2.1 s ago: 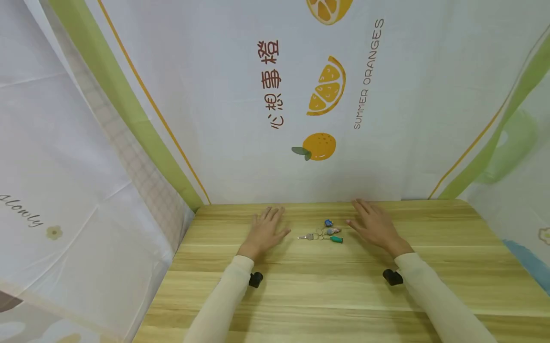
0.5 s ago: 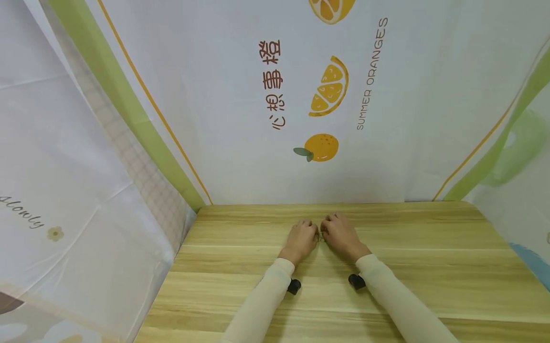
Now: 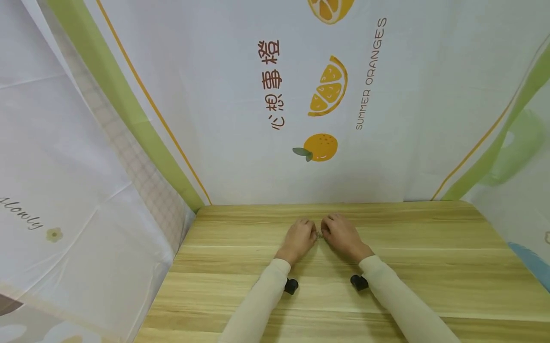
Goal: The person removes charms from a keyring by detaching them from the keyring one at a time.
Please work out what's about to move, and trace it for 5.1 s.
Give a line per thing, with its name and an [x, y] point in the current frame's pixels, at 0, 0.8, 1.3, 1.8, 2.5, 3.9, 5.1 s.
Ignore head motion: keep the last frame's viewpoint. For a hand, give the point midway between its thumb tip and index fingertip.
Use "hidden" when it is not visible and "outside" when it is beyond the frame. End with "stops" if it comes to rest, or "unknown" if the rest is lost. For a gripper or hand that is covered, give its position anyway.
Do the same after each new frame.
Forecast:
left hand: [311, 234] [313, 229] [318, 229] [317, 231] [315, 225] stops

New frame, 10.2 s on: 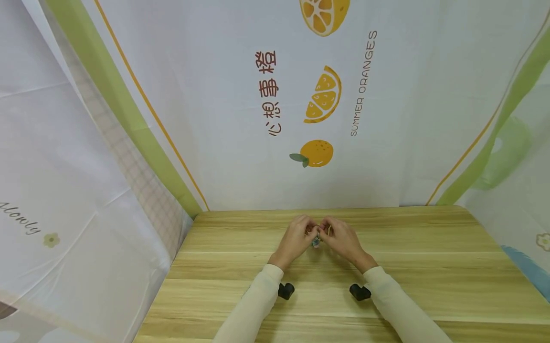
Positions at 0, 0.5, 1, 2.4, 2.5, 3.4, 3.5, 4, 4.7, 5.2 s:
blue charm with clasp: hidden [317, 238] [315, 237] [315, 236] [315, 237] [320, 237] [321, 237] [324, 237] [325, 236] [335, 234]
left hand: [314, 229] [311, 228] [310, 227] [309, 226] [309, 227] [312, 229] [311, 229] [307, 227] [304, 225] [303, 225]
right hand: [316, 232] [316, 232] [316, 229] [316, 231] [316, 230] [315, 233] [314, 233] [318, 230] [323, 227] [332, 225]

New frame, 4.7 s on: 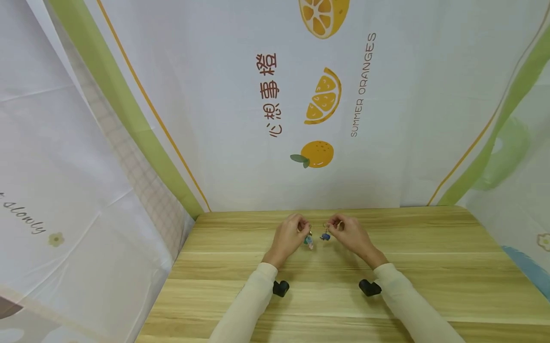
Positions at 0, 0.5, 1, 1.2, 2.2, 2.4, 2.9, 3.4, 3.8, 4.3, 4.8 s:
blue charm with clasp: [326, 236] [335, 234] [348, 233] [353, 232] [370, 228] [373, 227] [376, 225] [382, 226] [388, 228] [392, 228] [396, 229]
right hand: [324, 227] [333, 225] [346, 223] [351, 222] [370, 217] [373, 217] [377, 215] [382, 216] [389, 219] [398, 220] [405, 223]

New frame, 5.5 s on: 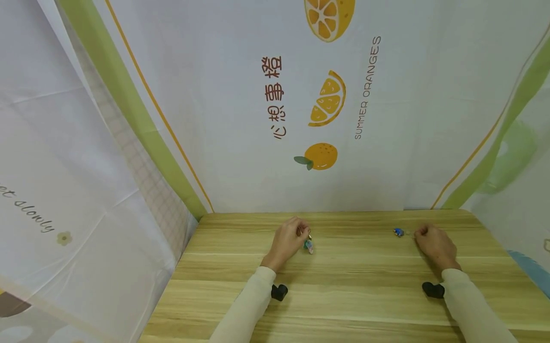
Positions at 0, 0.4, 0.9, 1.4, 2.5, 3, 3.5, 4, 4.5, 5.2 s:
right hand: [419, 236] [419, 236] [411, 233] [365, 227] [308, 242] [310, 244] [312, 242] [313, 242] [315, 238] [315, 234]

